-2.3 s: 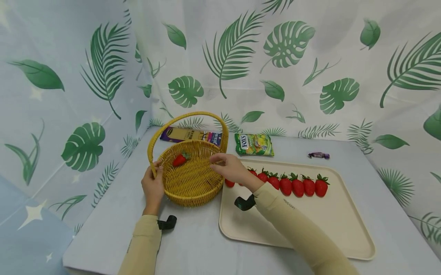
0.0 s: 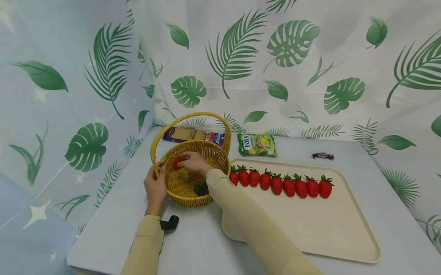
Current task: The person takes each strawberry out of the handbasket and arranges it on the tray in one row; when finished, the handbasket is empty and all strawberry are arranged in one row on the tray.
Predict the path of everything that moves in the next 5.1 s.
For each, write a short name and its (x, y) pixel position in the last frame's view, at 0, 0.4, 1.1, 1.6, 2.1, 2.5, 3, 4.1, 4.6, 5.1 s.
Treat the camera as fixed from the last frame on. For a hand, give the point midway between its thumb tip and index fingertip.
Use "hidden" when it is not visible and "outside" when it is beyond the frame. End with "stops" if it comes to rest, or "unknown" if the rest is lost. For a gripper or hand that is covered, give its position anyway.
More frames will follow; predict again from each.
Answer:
red strawberry with green leaves: (178, 163) (177, 166) (171, 178) (172, 184) (174, 186) (180, 179) (193, 176) (247, 175) (277, 178) (300, 179)
right hand: (186, 160) (184, 165) (179, 175) (178, 184) (178, 186) (184, 179) (196, 176) (252, 172) (282, 174) (307, 175)

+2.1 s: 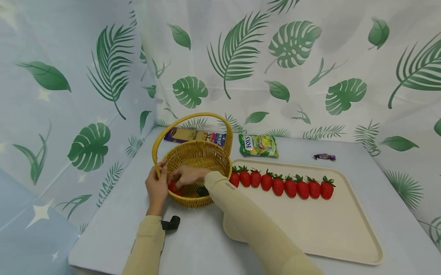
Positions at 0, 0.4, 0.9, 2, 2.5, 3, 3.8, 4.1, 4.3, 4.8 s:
red strawberry with green leaves: (175, 186) (182, 179) (195, 177) (248, 176) (278, 178) (301, 180) (336, 180) (347, 182) (348, 186) (340, 190)
right hand: (179, 186) (185, 179) (198, 176) (254, 173) (283, 174) (308, 175) (343, 176) (355, 178) (356, 181) (350, 188)

